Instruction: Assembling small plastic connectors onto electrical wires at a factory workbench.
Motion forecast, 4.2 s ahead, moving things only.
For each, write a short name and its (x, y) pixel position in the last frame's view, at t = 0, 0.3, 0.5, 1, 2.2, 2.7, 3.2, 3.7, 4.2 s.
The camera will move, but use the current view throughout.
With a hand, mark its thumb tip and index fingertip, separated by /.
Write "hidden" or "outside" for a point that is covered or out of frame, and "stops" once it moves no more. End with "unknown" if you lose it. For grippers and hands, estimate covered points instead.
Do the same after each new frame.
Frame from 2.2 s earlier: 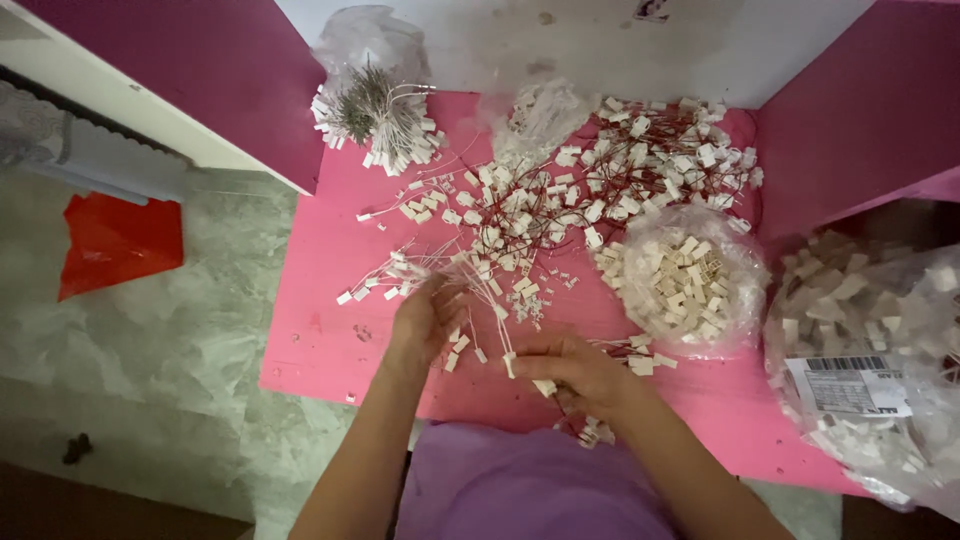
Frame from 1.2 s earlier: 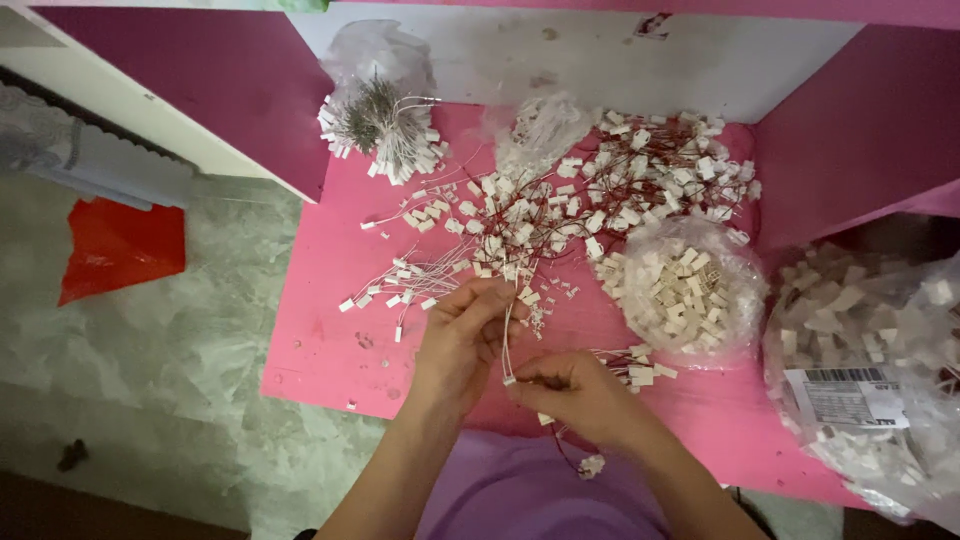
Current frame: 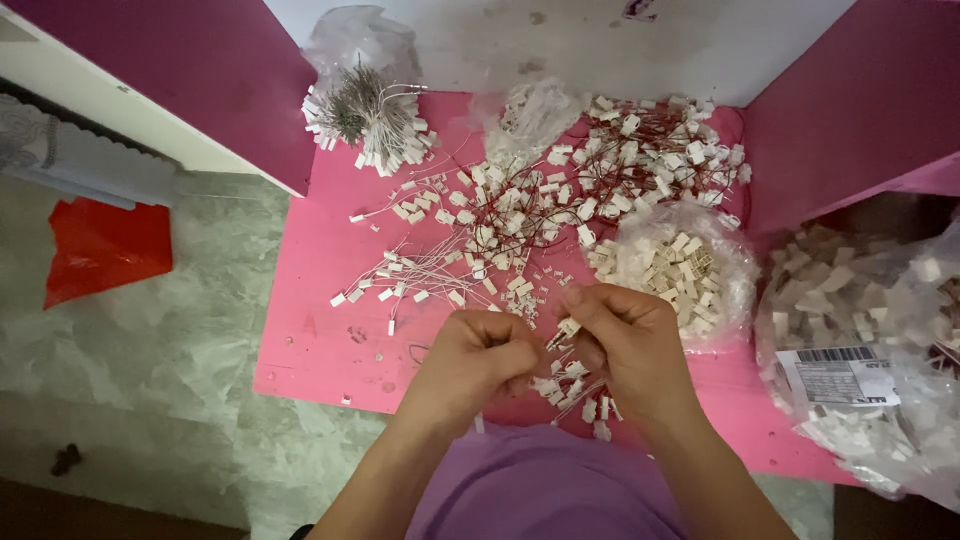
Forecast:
white wire pair with plug: (483, 414) (481, 411) (486, 408) (492, 416) (564, 370) (539, 379) (533, 380) (517, 364) hidden
red wire with white connectors: (570, 354) (570, 356) (561, 351) (543, 339) (601, 347) (571, 358) (577, 349) (565, 341) (565, 321)
left hand: (532, 352)/(538, 368) (534, 354)/(533, 371) (531, 350)/(532, 372) (534, 340)/(530, 360) (516, 323)/(515, 322) (538, 317)/(531, 316) (541, 315)/(549, 299) (540, 315)/(544, 301) (554, 329)/(563, 304)
right hand: (578, 293)/(563, 308) (573, 300)/(561, 313) (559, 306)/(555, 305) (545, 315)/(540, 310) (606, 302)/(600, 327) (566, 320)/(560, 333) (575, 309)/(561, 323) (571, 308)/(562, 309) (586, 295)/(586, 299)

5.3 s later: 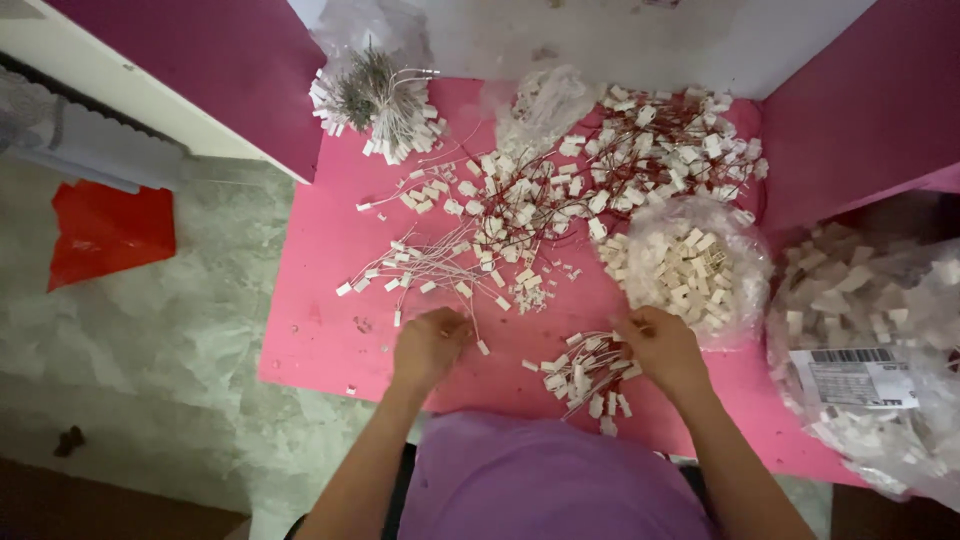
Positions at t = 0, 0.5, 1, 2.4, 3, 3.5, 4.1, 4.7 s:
red wire with white plug: hidden hidden hidden (546, 230) (523, 271) (538, 290) (529, 322) (543, 326)
left hand: (462, 320)/(462, 323) (538, 262)/(518, 252) (538, 228)/(532, 234) (449, 230)/(439, 194) (521, 280)/(523, 287) (530, 270)/(542, 267) (543, 293)/(552, 292) (548, 298)/(551, 295)
right hand: (616, 322)/(622, 332) (587, 305)/(594, 306) (591, 297)/(588, 297) (525, 257)/(521, 247) (539, 285)/(531, 272) (548, 289)/(534, 296) (580, 272)/(560, 259) (582, 272)/(573, 274)

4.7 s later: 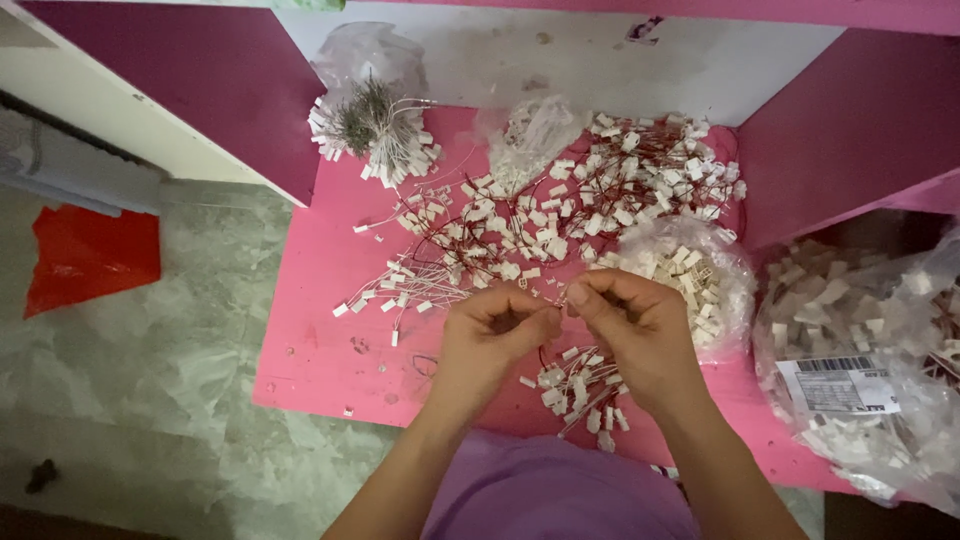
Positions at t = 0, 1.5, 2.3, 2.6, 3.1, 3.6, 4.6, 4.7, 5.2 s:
red wire with white plug: (542, 345) (519, 363) (516, 377) (512, 374) (505, 370) (549, 332) (556, 361) stops
cream connector housing: hidden (577, 299) (575, 318) (571, 323) (551, 325) (554, 322) (574, 339) stops
left hand: (546, 318)/(549, 314) (535, 337)/(534, 344) (552, 353)/(539, 360) (544, 345)/(538, 354) (542, 340)/(530, 353) (542, 326)/(542, 332) (505, 332)/(494, 331) (512, 330)/(498, 325) (514, 327)/(506, 319)
right hand: (579, 292)/(570, 294) (595, 310)/(574, 274) (588, 301)/(572, 298) (585, 304)/(572, 306) (561, 313)/(549, 324) (567, 306)/(554, 308) (575, 325)/(570, 331) stops

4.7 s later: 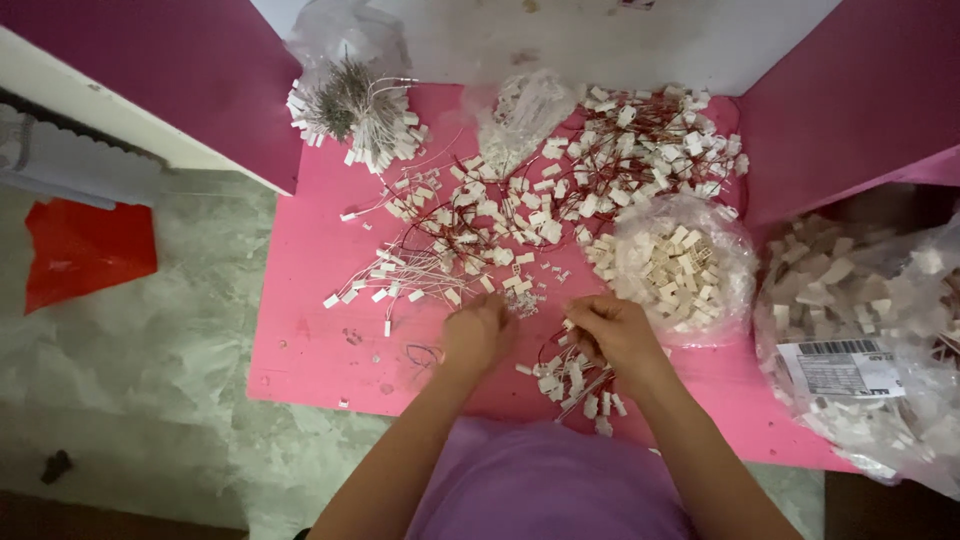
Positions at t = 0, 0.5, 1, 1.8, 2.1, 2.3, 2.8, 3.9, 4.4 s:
red wire with white plug: (549, 345) (546, 345) (516, 326) (532, 335) (534, 338) (533, 339) (518, 341) (512, 393) (530, 391)
cream connector housing: (569, 324) (566, 325) (548, 310) (559, 299) (557, 302) (552, 307) (547, 325) (509, 357) (518, 358)
left hand: (509, 315)/(495, 310) (511, 311)/(503, 303) (516, 286)/(519, 274) (551, 316)/(553, 296) (549, 316)/(549, 292) (545, 315)/(548, 290) (505, 329)/(513, 309) (478, 325)/(487, 330) (475, 325)/(485, 324)
right hand: (570, 308)/(564, 317) (566, 309)/(561, 316) (559, 295)/(553, 301) (575, 282)/(579, 292) (571, 280)/(581, 302) (568, 294)/(579, 313) (553, 313)/(561, 328) (500, 340)/(494, 352) (509, 337)/(514, 351)

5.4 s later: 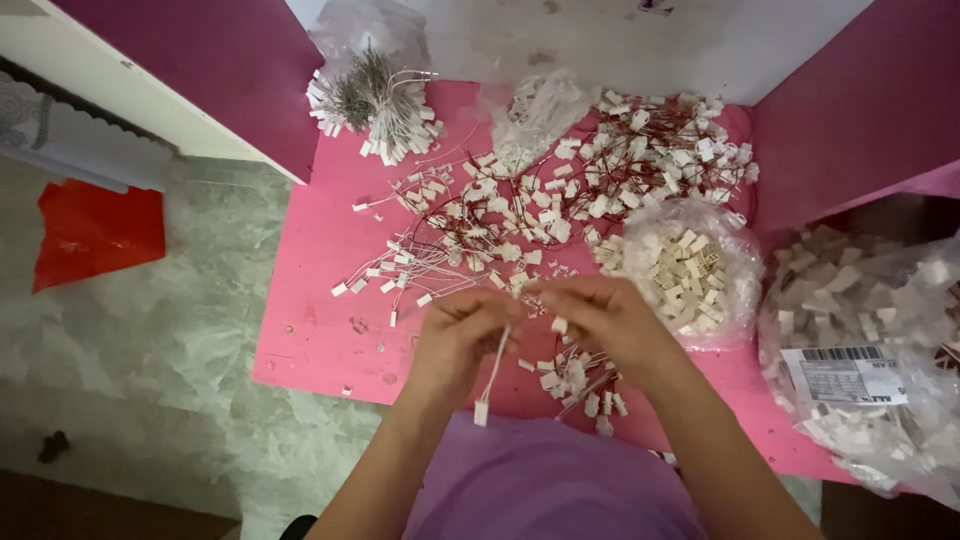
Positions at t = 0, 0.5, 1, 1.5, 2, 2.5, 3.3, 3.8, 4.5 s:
red wire with white plug: (561, 354) (558, 354) (559, 359) (542, 356) (538, 352) (544, 346) (537, 349) (549, 348) (587, 336)
cream connector housing: (559, 326) (560, 326) (562, 325) (553, 326) (550, 324) (550, 313) (534, 325) (539, 322) (582, 314)
white wire pair with plug: (497, 363) (497, 378) (488, 377) (489, 378) (485, 381) (466, 405) (468, 405) (487, 388) (549, 331)
left hand: (501, 304)/(511, 309) (515, 332)/(522, 337) (510, 336)/(514, 341) (507, 327)/(507, 334) (519, 322)/(531, 332) (516, 338)/(522, 356) (519, 334)/(523, 352) (531, 336)/(538, 349) (544, 331)/(547, 341)
right hand: (550, 301)/(530, 296) (552, 299)/(534, 289) (559, 298)/(542, 292) (551, 298)/(539, 298) (547, 296)/(530, 295) (559, 286)/(544, 305) (539, 306)/(527, 307) (545, 301)/(532, 310) (590, 296)/(578, 303)

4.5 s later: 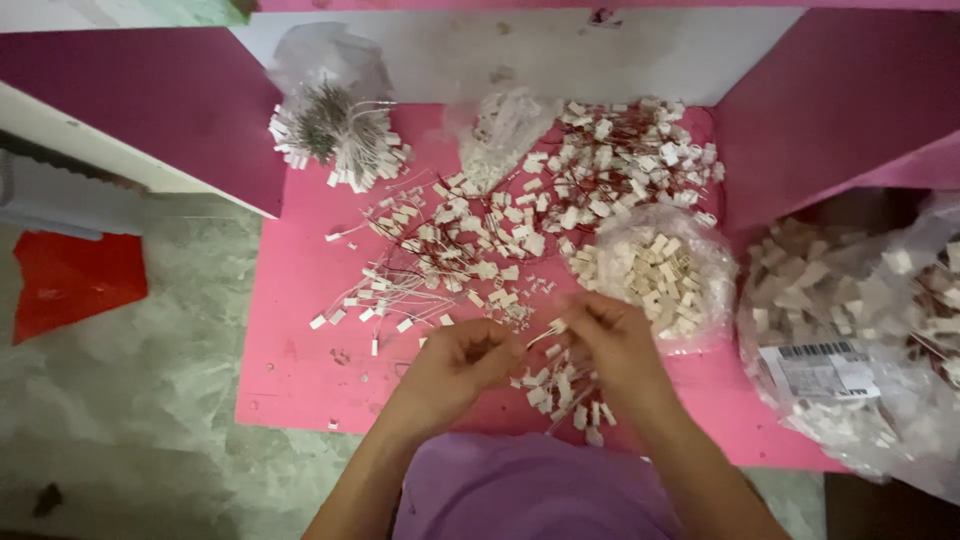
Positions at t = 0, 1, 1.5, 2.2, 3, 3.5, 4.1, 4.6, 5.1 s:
bunch of assembled wire harnesses: (567, 390) (569, 382) (861, 266) (931, 238) hidden hidden hidden hidden hidden
red wire with white plug: hidden hidden hidden hidden hidden hidden (556, 226) (550, 254) (540, 256)
handful of cream connector housings: hidden hidden hidden hidden (686, 234) (750, 229) (657, 271) (589, 302) (571, 283)
left hand: (518, 348)/(524, 357) (569, 386)/(567, 379) (477, 399)/(490, 373) (458, 326)/(470, 319) (483, 272)/(484, 259) (516, 240)/(520, 223) (536, 226)/(546, 216) (535, 228)/(537, 247) (540, 219)/(551, 222)
right hand: (564, 308)/(554, 315) (563, 348)/(547, 366) (762, 274)/(741, 268) (741, 216)/(732, 202) (657, 249)/(660, 227) (753, 193)/(731, 185) (563, 237)/(575, 213) (572, 252)/(565, 259) (541, 274)/(532, 280)

